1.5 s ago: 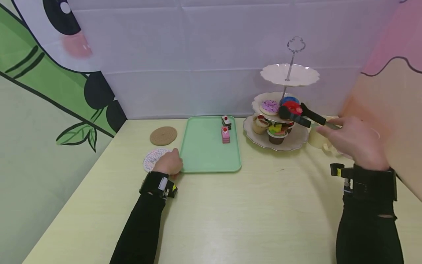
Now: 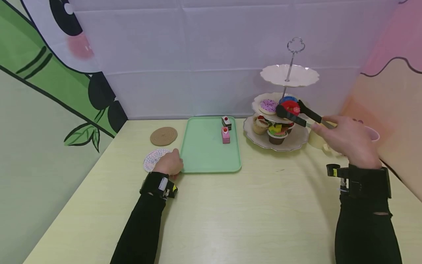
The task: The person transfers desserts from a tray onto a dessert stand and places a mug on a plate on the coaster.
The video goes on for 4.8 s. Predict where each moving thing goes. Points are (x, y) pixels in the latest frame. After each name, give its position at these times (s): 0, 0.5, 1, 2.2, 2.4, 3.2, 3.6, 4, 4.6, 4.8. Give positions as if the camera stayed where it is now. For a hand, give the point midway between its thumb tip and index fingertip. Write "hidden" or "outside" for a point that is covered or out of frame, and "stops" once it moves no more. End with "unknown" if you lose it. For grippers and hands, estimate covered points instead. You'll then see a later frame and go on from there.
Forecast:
black-tipped metal tongs: (309, 118) (305, 120) (305, 119) (280, 113) (265, 115) (239, 137) (236, 142) stops
right hand: (311, 119) (308, 123) (310, 125) (283, 120) (266, 124) (239, 144) (237, 152) (237, 155) stops

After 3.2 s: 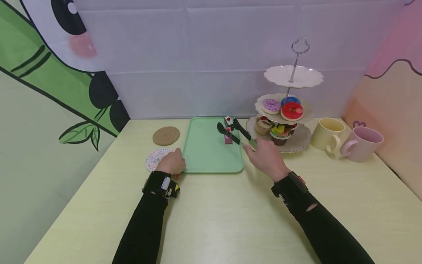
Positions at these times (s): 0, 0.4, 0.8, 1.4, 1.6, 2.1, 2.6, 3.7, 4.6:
black-tipped metal tongs: (242, 138) (239, 142) (240, 145) (241, 145) (241, 145) (241, 144) (243, 139) (286, 94) (332, 87)
pink cake slice: (228, 137) (228, 137) (228, 137) (228, 135) (228, 135) (226, 134) (224, 129) (259, 68) (308, 60)
right hand: (242, 145) (239, 153) (240, 156) (241, 157) (243, 157) (243, 155) (245, 152) (289, 114) (332, 107)

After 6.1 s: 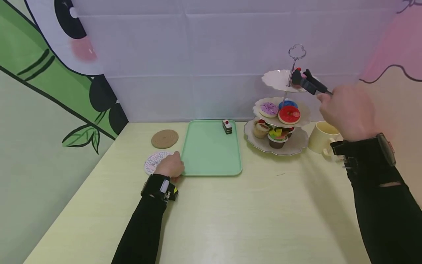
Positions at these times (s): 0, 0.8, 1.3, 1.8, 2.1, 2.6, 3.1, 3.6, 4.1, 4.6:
black-tipped metal tongs: (318, 87) (322, 86) (327, 84) (305, 97) (277, 106) (250, 105) (241, 115) (237, 127) (236, 132) (237, 131)
right hand: (316, 105) (321, 104) (330, 102) (308, 114) (281, 118) (252, 115) (242, 120) (237, 136) (236, 139) (236, 140)

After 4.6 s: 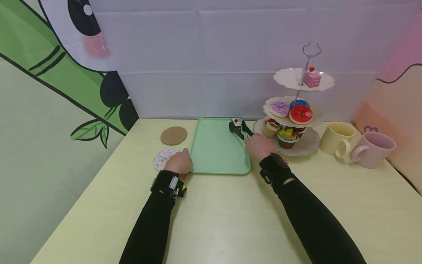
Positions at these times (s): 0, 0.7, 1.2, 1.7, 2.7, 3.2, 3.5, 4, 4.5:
black-tipped metal tongs: (245, 134) (247, 136) (248, 143) (250, 140) (270, 110) (287, 98) (300, 93) (311, 88) (312, 88)
chocolate layered cake slice: (237, 125) (236, 127) (235, 132) (235, 131) (251, 90) (268, 71) (282, 65) (291, 66) (293, 72)
right hand: (244, 143) (246, 148) (250, 158) (253, 154) (275, 131) (290, 120) (302, 118) (310, 108) (310, 107)

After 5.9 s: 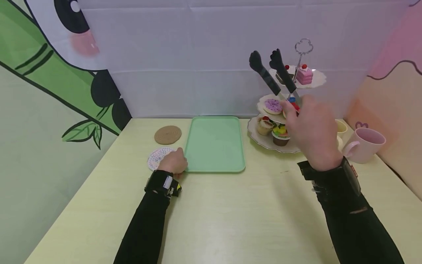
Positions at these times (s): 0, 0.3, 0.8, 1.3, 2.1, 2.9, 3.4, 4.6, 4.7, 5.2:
black-tipped metal tongs: (282, 86) (260, 104) (242, 128) (232, 143) (227, 142) (221, 138) (222, 138) (219, 133) stops
left hand: (177, 157) (177, 157) (177, 157) (177, 157) (177, 158) (177, 158) (177, 158) (154, 152) (147, 152) (141, 160)
right hand: (282, 110) (263, 121) (241, 144) (232, 156) (230, 154) (221, 153) (221, 154) (203, 154) (201, 155) (192, 161)

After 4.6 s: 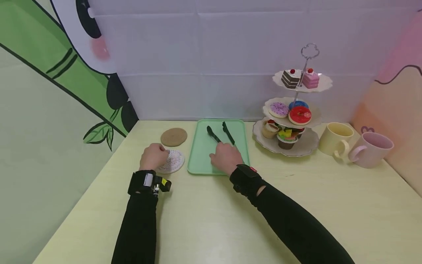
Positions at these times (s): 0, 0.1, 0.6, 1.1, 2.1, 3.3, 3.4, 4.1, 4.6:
white speckled round coaster: (169, 161) (169, 161) (169, 161) (168, 162) (176, 160) (242, 150) (248, 150) (289, 164) (305, 176)
left hand: (161, 154) (155, 153) (149, 161) (147, 160) (160, 157) (219, 147) (225, 148) (263, 164) (277, 177)
right hand: (209, 156) (207, 157) (198, 163) (193, 167) (184, 164) (252, 155) (258, 156) (301, 168) (315, 178)

